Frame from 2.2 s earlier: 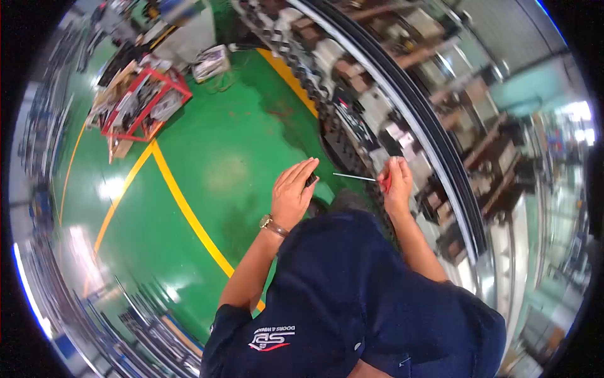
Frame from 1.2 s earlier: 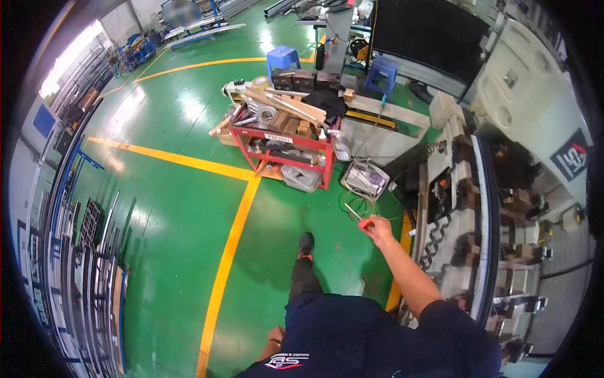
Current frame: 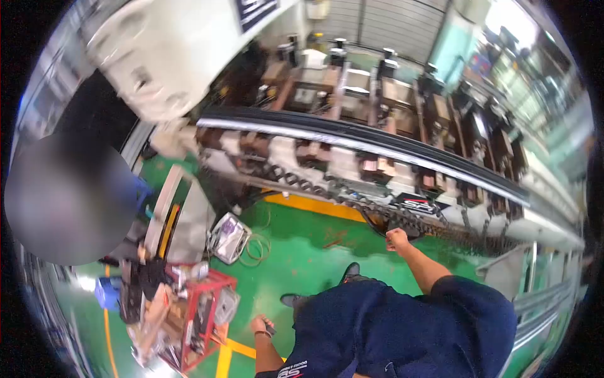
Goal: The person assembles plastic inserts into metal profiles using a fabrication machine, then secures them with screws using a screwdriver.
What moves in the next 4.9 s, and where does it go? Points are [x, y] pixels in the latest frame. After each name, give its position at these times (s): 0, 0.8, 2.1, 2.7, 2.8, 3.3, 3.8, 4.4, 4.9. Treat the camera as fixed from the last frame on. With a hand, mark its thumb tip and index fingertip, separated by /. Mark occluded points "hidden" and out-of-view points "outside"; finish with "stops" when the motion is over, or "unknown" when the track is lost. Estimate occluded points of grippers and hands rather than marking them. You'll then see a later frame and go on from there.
long black aluminium profile: [377, 142] [377, 142] [426, 187] [415, 196] [417, 194] [441, 197] stops
small black plastic piece: [270, 329] [335, 170] [328, 163] [325, 162] [333, 155] hidden hidden [451, 238] [463, 233]
left hand: [262, 313]/[264, 315] [336, 143]/[337, 153] [328, 142]/[325, 151] [325, 138]/[324, 148] [335, 131]/[333, 142] [339, 136]/[338, 150] [426, 218]/[416, 231] [452, 216]/[442, 228] [462, 214]/[455, 225]
right hand: [386, 235]/[387, 235] [455, 184]/[449, 186] [475, 179]/[467, 170] [471, 181]/[459, 180] [472, 179]/[459, 184] [486, 189]/[483, 193] [529, 200]/[529, 199] stops

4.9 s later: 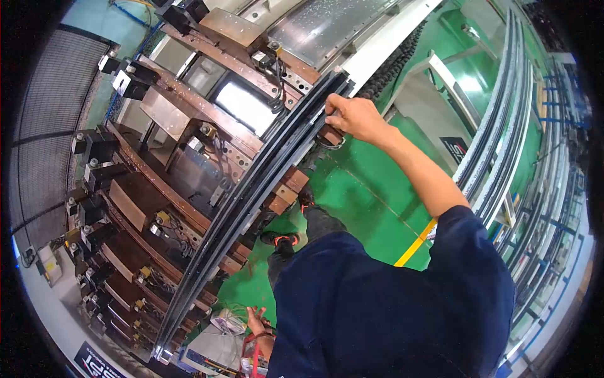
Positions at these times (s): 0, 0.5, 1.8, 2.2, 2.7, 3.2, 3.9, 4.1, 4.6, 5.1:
long black aluminium profile: [238, 203] [238, 203] [238, 203] [217, 211] [206, 228] [201, 246] [213, 229] [224, 225] [220, 228] [208, 223]
small black plastic piece: [265, 322] [264, 320] [253, 264] hidden hidden hidden hidden hidden hidden hidden
left hand: [246, 307]/[256, 306] [246, 303]/[254, 302] [264, 260]/[254, 255] [289, 182]/[259, 153] [292, 171]/[262, 148] [266, 156]/[250, 161] [253, 152]/[242, 170] [245, 160]/[233, 174] [238, 167]/[229, 183] [238, 167]/[229, 183]
right hand: [329, 118]/[331, 109] [321, 105]/[313, 121] [360, 191]/[356, 200] [363, 180]/[361, 184] [372, 175]/[371, 177] [366, 87]/[357, 60] [355, 87]/[339, 67] [355, 79]/[340, 63] stops

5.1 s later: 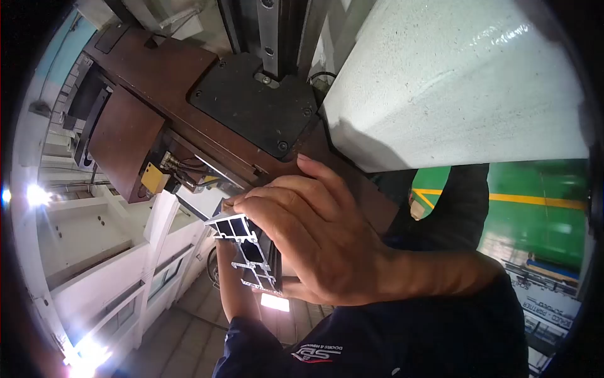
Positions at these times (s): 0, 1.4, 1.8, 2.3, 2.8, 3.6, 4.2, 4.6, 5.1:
long black aluminium profile: [242, 238] [246, 231] [245, 228] [242, 228] [255, 229] [251, 230] [328, 65] stops
left hand: [248, 208]/[252, 205] [247, 210]/[250, 207] [246, 208]/[252, 205] [244, 203]/[249, 198] [244, 209]/[246, 202] [258, 216]/[256, 204] [284, 233]/[282, 230] [294, 236]/[295, 233] [285, 216]/[290, 210]
right hand: [261, 278]/[248, 201] [265, 280]/[246, 202] [264, 280]/[245, 201] [268, 273]/[240, 193] [262, 285]/[246, 198] [276, 304]/[262, 200] [300, 251]/[299, 244] [286, 242]/[289, 236] [277, 208]/[288, 191]

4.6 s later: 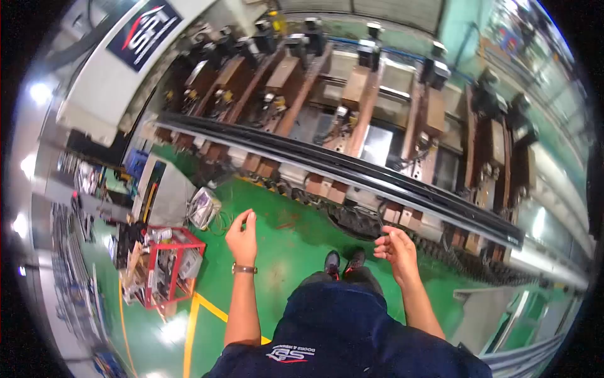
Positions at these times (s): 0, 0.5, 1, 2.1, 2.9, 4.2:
long black aluminium profile: [340, 166] [340, 166] [247, 126] [315, 11] [323, 28] [354, 29]
left hand: [252, 214]/[250, 211] [203, 159]/[208, 165] [211, 131]/[212, 138] [270, 22]/[268, 28] [290, 27]/[293, 36] [278, 35]/[284, 44]
right hand: [393, 231]/[384, 229] [371, 184]/[367, 190] [363, 171]/[360, 174] [413, 33]/[414, 41] [421, 52]/[418, 62] [367, 244]/[362, 243]

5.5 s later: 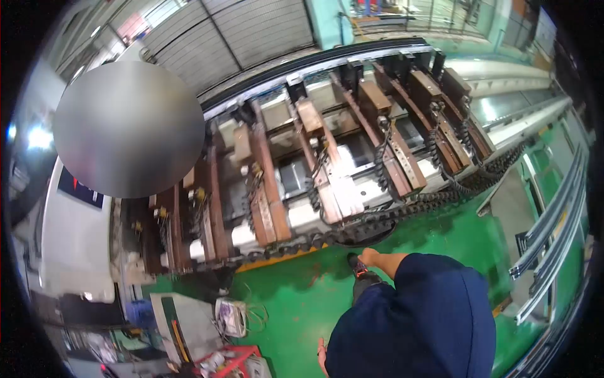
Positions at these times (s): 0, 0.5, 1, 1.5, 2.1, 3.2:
left hand: [318, 344]/[322, 339] outside outside outside outside outside
right hand: [359, 259]/[364, 262] [351, 335]/[355, 331] outside outside outside outside

